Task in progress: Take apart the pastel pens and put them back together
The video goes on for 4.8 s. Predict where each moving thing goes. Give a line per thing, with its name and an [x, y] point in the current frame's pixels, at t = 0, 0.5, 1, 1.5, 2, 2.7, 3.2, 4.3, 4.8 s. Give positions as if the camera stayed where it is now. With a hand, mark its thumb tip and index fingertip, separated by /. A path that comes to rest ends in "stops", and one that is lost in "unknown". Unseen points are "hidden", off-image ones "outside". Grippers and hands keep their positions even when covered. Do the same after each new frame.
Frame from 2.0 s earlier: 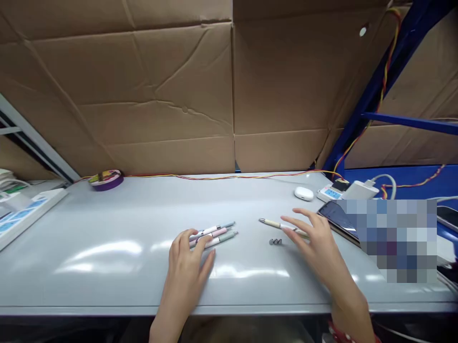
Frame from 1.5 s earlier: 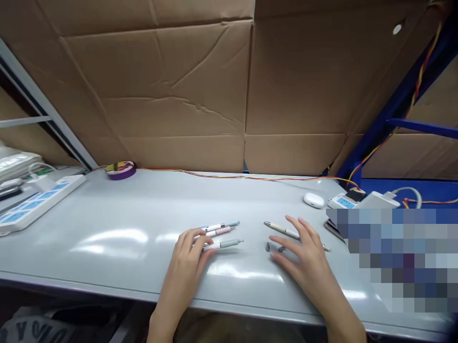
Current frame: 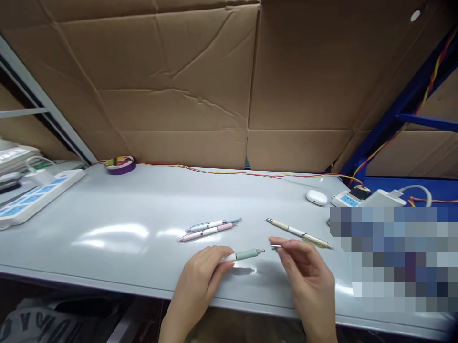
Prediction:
green and white pen: [232, 257] [233, 257] [232, 259] [232, 262] [234, 263] [231, 267] stops
metal pen tip cone: [276, 247] [264, 249] [260, 253] [261, 258] [262, 258] [260, 260] [259, 261] [261, 260] [264, 261]
left hand: [230, 259]/[235, 261] [230, 260]/[235, 261] [230, 262]/[235, 263] [229, 262]/[237, 263] [230, 262]/[237, 271] [225, 260]/[221, 283] stops
right hand: [276, 250]/[275, 250] [271, 253]/[265, 254] [263, 257]/[260, 255] [263, 260]/[258, 260] [261, 257]/[260, 266] [259, 261]/[253, 244] [259, 260]/[255, 264] [260, 256]/[255, 261] [257, 251]/[262, 270]

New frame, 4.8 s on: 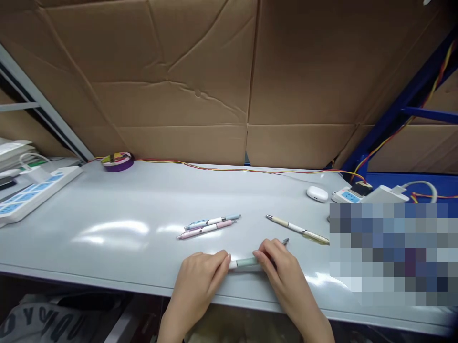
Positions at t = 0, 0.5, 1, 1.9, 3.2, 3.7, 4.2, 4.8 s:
green and white pen: [233, 264] [233, 268] [221, 277] [239, 273] [300, 238] stops
pink and white pen: [208, 229] [208, 229] [208, 229] [208, 229] [208, 229] [211, 226] [213, 243] [213, 254]
metal pen tip cone: [264, 259] [268, 260] [256, 260] [270, 278] [271, 227] stops
metal pen tip cone: [285, 244] [285, 244] [285, 244] [285, 244] [285, 244] [285, 244] [288, 241] [270, 253]
left hand: [227, 256]/[219, 277] [226, 275]/[231, 265] [193, 310]/[198, 319] [228, 283]/[226, 292] [228, 257]/[232, 264] [209, 245]/[214, 237] [212, 244]/[213, 240] [210, 256]/[212, 257]
right hand: [256, 248]/[261, 267] [251, 264]/[244, 267] [240, 265]/[234, 268] [232, 277]/[227, 274] [300, 235]/[297, 229] [290, 243]/[288, 245] [294, 244]/[291, 243] [274, 253]/[277, 250]

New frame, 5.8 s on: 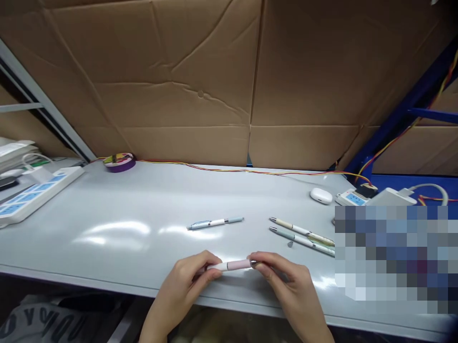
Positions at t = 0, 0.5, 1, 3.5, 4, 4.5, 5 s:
pink and white pen: [219, 267] [219, 261] [220, 264] [230, 279] [228, 277] [348, 243] [307, 233]
metal pen tip cone: [253, 263] [252, 253] [254, 261] [256, 248] [242, 235] [328, 214] [277, 220]
right hand: [256, 263]/[249, 261] [255, 263]/[248, 246] [253, 262]/[251, 265] [240, 264]/[233, 267] [224, 293]/[216, 269] [334, 243]/[330, 234] [314, 237]/[309, 228]

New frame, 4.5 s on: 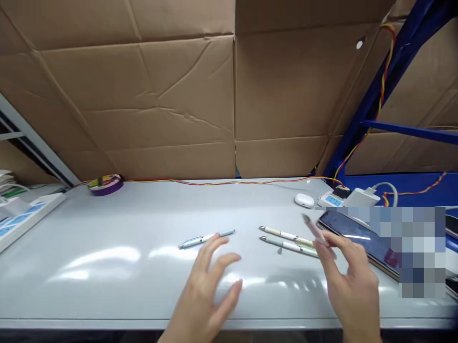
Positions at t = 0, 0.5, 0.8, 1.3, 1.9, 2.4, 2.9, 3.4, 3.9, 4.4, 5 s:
pink and white pen: [323, 244] [293, 238] [293, 243] stops
blue and white pen: [207, 238] [210, 244] [211, 255] [221, 256] [224, 261] [227, 264] [228, 266] [230, 271] [230, 271] [230, 271] [233, 287]
metal pen tip cone: [306, 218] [265, 229] [266, 235] stops
metal pen tip cone: [280, 251] [280, 251] [280, 251] [279, 250] [279, 250] [278, 251] [262, 260] [260, 270] [262, 268] [262, 267] [267, 278]
left hand: [232, 275]/[238, 259] [211, 253]/[213, 245] [210, 252]/[209, 258] [223, 255]/[223, 266] [224, 261]/[230, 273] [227, 263]/[232, 275] [229, 265]/[232, 276] [231, 269]/[234, 278] [231, 270]/[235, 281] [231, 269]/[235, 279] [243, 288]/[245, 287]
right hand: [313, 245]/[311, 237] [300, 241]/[295, 233] [285, 249]/[282, 238] [279, 252]/[270, 247] [275, 253]/[269, 254] [280, 256]/[268, 247] [266, 263]/[258, 262] [260, 271]/[257, 272] [261, 272]/[257, 254] [257, 268]/[255, 271] [266, 266]/[283, 295]

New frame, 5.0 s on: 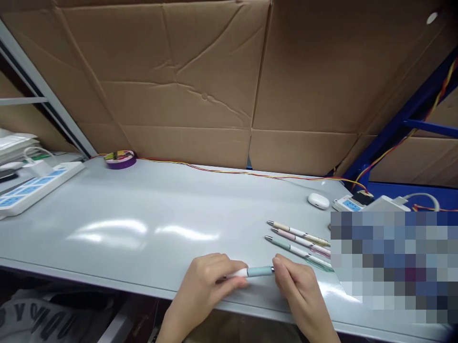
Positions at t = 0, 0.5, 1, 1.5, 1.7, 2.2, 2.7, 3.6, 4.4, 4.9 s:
green and white pen: [299, 252] [299, 252] [299, 252] [299, 252] [299, 252] [299, 252] [299, 252] [299, 252] [299, 252] [283, 230]
pink and white pen: [303, 241] [303, 241] [303, 241] [303, 241] [303, 241] [303, 241] [303, 241] [303, 241] [303, 241] [287, 227]
blue and white pen: [238, 273] [235, 279] [235, 277] [232, 277] [232, 276] [236, 283] [231, 290] [302, 237] [287, 210] [281, 203]
metal pen tip cone: [268, 238] [268, 238] [268, 238] [268, 238] [268, 238] [268, 238] [268, 238] [268, 238] [268, 238] [258, 227]
metal pen tip cone: [274, 230] [274, 230] [274, 230] [274, 230] [274, 230] [274, 230] [274, 230] [274, 230] [274, 230] [264, 224]
metal pen tip cone: [273, 271] [269, 254] [268, 254] [266, 253] [265, 254] [270, 266] [273, 246] [276, 222] [269, 213] [265, 207]
left hand: [246, 276]/[248, 275] [216, 328]/[236, 305] [209, 293]/[221, 313] [209, 281]/[216, 311] [204, 280]/[214, 305] [204, 291]/[214, 312] [202, 317]/[212, 307] [249, 301]/[256, 301] [249, 300]/[255, 305] [249, 299]/[253, 304]
right hand: [273, 259]/[287, 290] [250, 263]/[245, 277] [250, 263]/[244, 277] [248, 265]/[240, 266] [247, 265]/[239, 261] [273, 256]/[264, 272] [261, 259]/[279, 291] [299, 235]/[294, 232] [295, 243]/[297, 221] [280, 228]/[278, 197]

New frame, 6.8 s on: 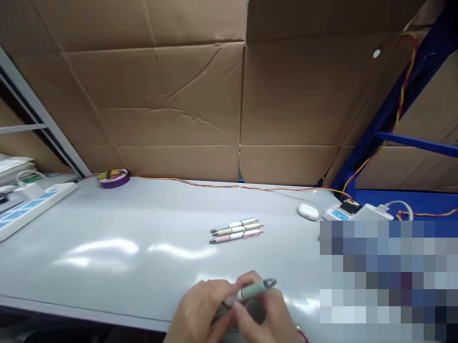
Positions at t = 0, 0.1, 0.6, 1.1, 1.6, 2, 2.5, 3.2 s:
green and white pen: [235, 296] [234, 285] [224, 295] [221, 285] [220, 288] [217, 286] [217, 287] [212, 284]
metal pen tip cone: [270, 283] [269, 278] [256, 288] [253, 277] [252, 277] [252, 277] [253, 274] [251, 280]
right hand: [238, 300]/[238, 300] [257, 287]/[258, 297] [254, 279]/[263, 301] [247, 277]/[252, 294] [248, 277]/[247, 287] [247, 283]/[244, 269] [255, 277]/[247, 273] [255, 283]/[247, 283]

